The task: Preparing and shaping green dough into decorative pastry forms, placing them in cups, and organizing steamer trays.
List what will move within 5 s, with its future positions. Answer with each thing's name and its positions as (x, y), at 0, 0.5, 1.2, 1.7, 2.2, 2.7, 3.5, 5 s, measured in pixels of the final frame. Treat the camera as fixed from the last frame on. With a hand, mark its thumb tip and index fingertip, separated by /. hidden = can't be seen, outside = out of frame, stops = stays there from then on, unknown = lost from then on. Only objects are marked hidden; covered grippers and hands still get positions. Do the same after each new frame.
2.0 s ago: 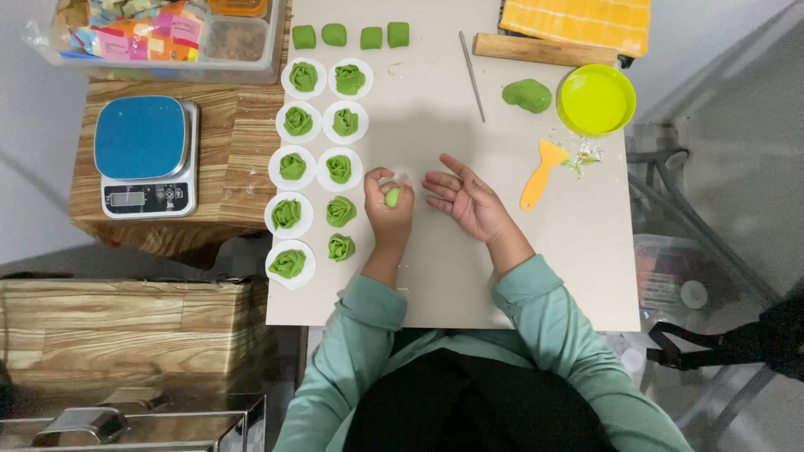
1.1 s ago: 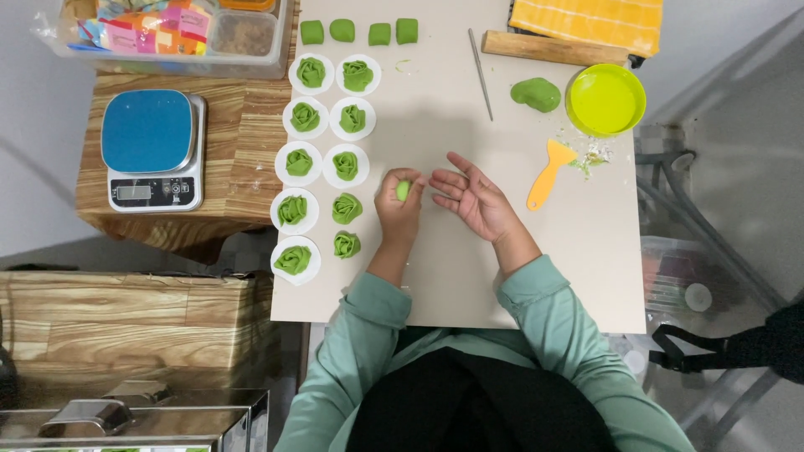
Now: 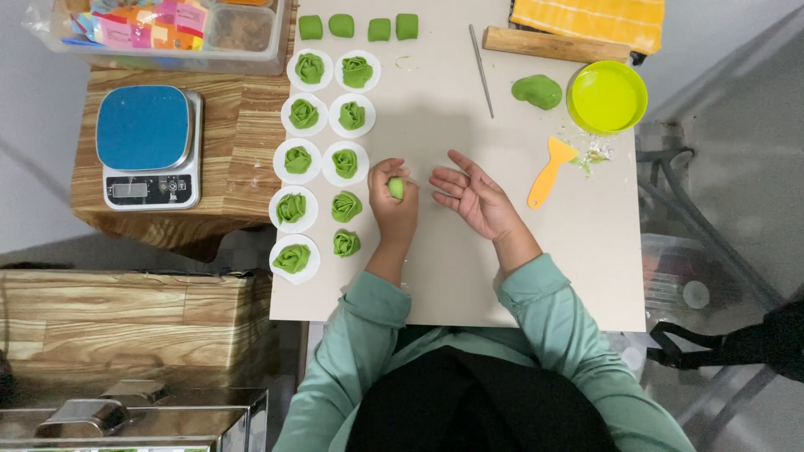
small green dough ball: (396, 188) (405, 198) (415, 198) (406, 193) (429, 201) (420, 192) (442, 188) (481, 180)
left hand: (407, 181)/(399, 167) (423, 177)/(423, 201) (409, 174)/(421, 195) (419, 175)/(417, 192) (452, 196)/(463, 187) (437, 191)/(440, 167) (424, 176)/(436, 155) (435, 183)/(440, 181)
right hand: (476, 173)/(452, 154) (473, 173)/(451, 154) (472, 175)/(450, 155) (473, 174)/(452, 155) (472, 170)/(445, 160) (504, 159)/(476, 147) (454, 202)/(461, 163) (483, 176)/(475, 168)

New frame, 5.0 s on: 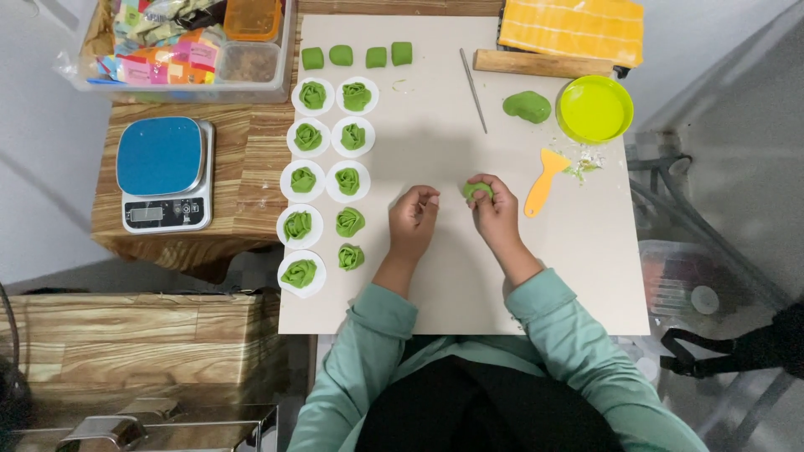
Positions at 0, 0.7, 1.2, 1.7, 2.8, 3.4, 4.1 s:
small green dough ball: (477, 192) (439, 195) (455, 199) (440, 198) (459, 191) (438, 196) (453, 195)
left hand: (433, 196)/(438, 195) (435, 193)/(442, 185) (461, 209)/(454, 189) (438, 195)/(439, 179) (461, 215)/(434, 173) (432, 191)/(438, 174) (453, 206)/(449, 178)
right hand: (479, 188)/(471, 181) (445, 205)/(437, 179) (457, 199)/(450, 192) (454, 199)/(443, 178) (463, 189)/(449, 180) (442, 207)/(436, 176) (457, 195)/(443, 198)

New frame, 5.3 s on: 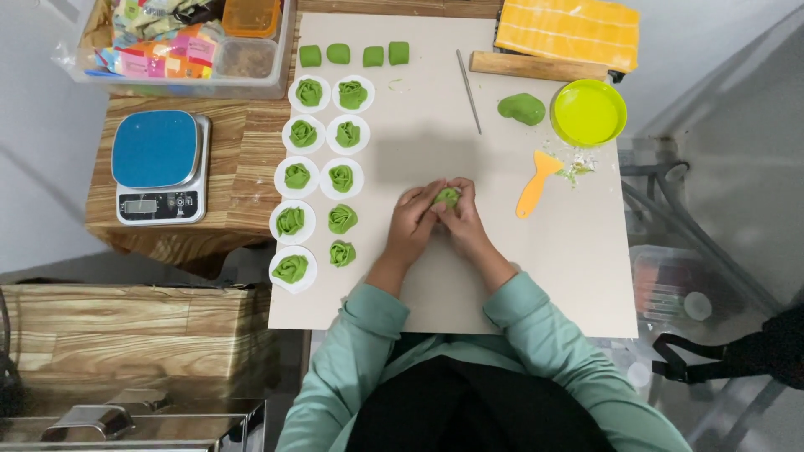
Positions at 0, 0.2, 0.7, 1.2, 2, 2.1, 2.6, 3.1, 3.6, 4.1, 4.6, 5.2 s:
small green dough ball: (446, 197) (449, 199) (448, 197) (452, 203) (441, 203) (435, 205) (445, 207) (435, 200) (437, 198) (427, 197) (389, 188) (403, 195)
left hand: (436, 204)/(441, 179) (426, 200)/(442, 182) (417, 195)/(438, 190) (419, 194)/(439, 195) (417, 195)/(433, 200) (418, 194)/(434, 200) (432, 204)/(431, 192) (431, 200)/(430, 180) (441, 209)/(429, 178) (431, 199)/(431, 181) (398, 194)/(374, 166) (405, 189)/(411, 180)
right hand: (441, 203)/(449, 186) (434, 207)/(450, 185) (443, 203)/(449, 181) (435, 200)/(439, 196) (456, 198)/(439, 188) (445, 198)/(436, 196) (448, 197)/(435, 196) (438, 202)/(433, 183) (442, 197)/(437, 184) (462, 197)/(425, 190) (438, 200)/(434, 179) (437, 198)/(429, 186)

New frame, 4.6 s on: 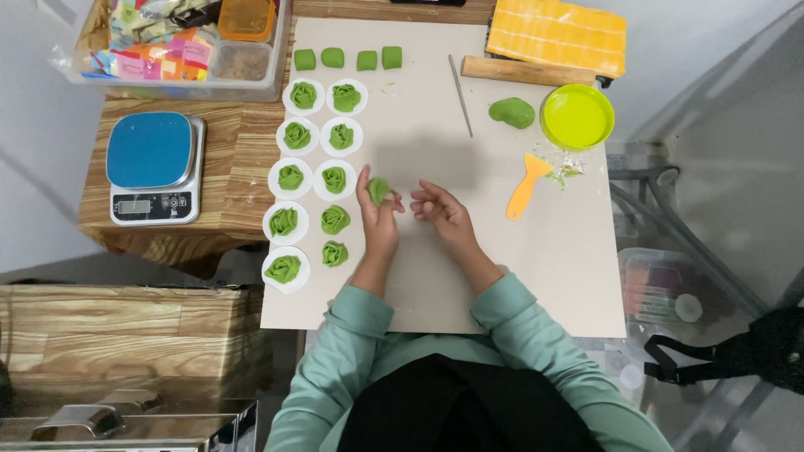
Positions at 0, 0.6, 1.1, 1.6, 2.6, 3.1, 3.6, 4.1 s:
small green dough ball: (378, 191) (392, 198) (388, 202) (390, 201) (384, 202) (390, 203) (389, 210) (396, 218)
left hand: (387, 197)/(363, 169) (394, 192)/(399, 183) (399, 197)/(384, 180) (388, 195)/(397, 188) (404, 197)/(373, 182) (391, 196)/(400, 187) (389, 190)/(405, 191) (379, 193)/(404, 219)

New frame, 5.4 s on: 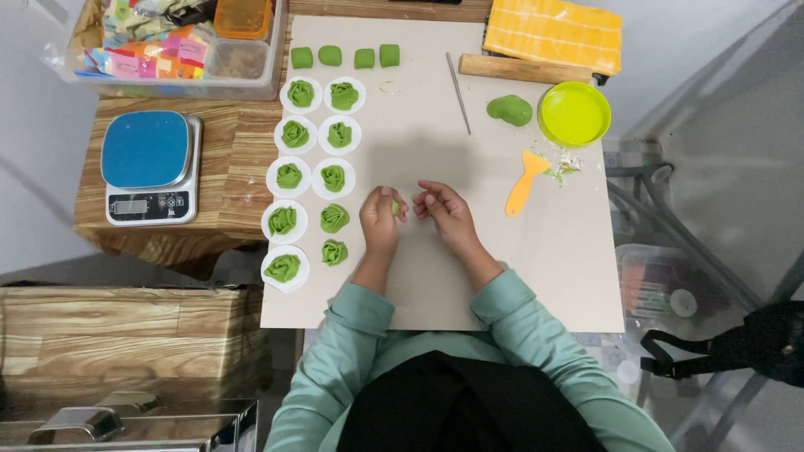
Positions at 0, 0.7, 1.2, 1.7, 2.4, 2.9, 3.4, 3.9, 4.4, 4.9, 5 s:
left hand: (383, 188)/(400, 198) (400, 203)/(396, 168) (381, 200)/(375, 167) (366, 192)/(356, 167) (364, 190)/(349, 172) (365, 193)/(349, 174) (368, 191)/(352, 173) (369, 192)/(359, 172) stops
right hand: (429, 196)/(421, 184) (410, 215)/(410, 183) (430, 249)/(432, 247) (412, 184)/(427, 178) (387, 235)/(382, 204) (437, 206)/(439, 185) (390, 200)/(394, 177) (436, 231)/(431, 207) (399, 211)/(381, 185) (423, 264)/(412, 244) (394, 254)/(393, 229)

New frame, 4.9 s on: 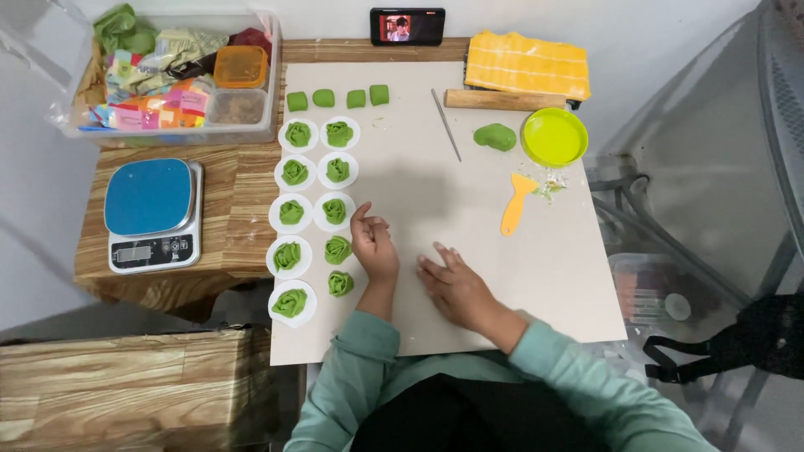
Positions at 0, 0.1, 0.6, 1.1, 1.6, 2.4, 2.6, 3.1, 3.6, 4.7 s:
small green dough ball: hidden hidden hidden hidden (463, 281) hidden hidden hidden hidden (455, 241)
left hand: (374, 222)/(368, 206) (373, 223)/(364, 206) (372, 222)/(364, 207) (371, 225)/(363, 209) (374, 223)/(367, 206) (367, 225)/(373, 211) (372, 223)/(377, 210) (370, 226)/(373, 214) (373, 225)/(377, 212) (459, 248)/(453, 231)
right hand: (430, 290)/(418, 272) (401, 283)/(398, 259) (462, 242)/(450, 220) (397, 254)/(390, 233) (453, 282)/(441, 253) (438, 250)/(434, 231) (434, 280)/(431, 263) (423, 231)/(422, 203) (416, 289)/(410, 272) (481, 201)/(473, 197)

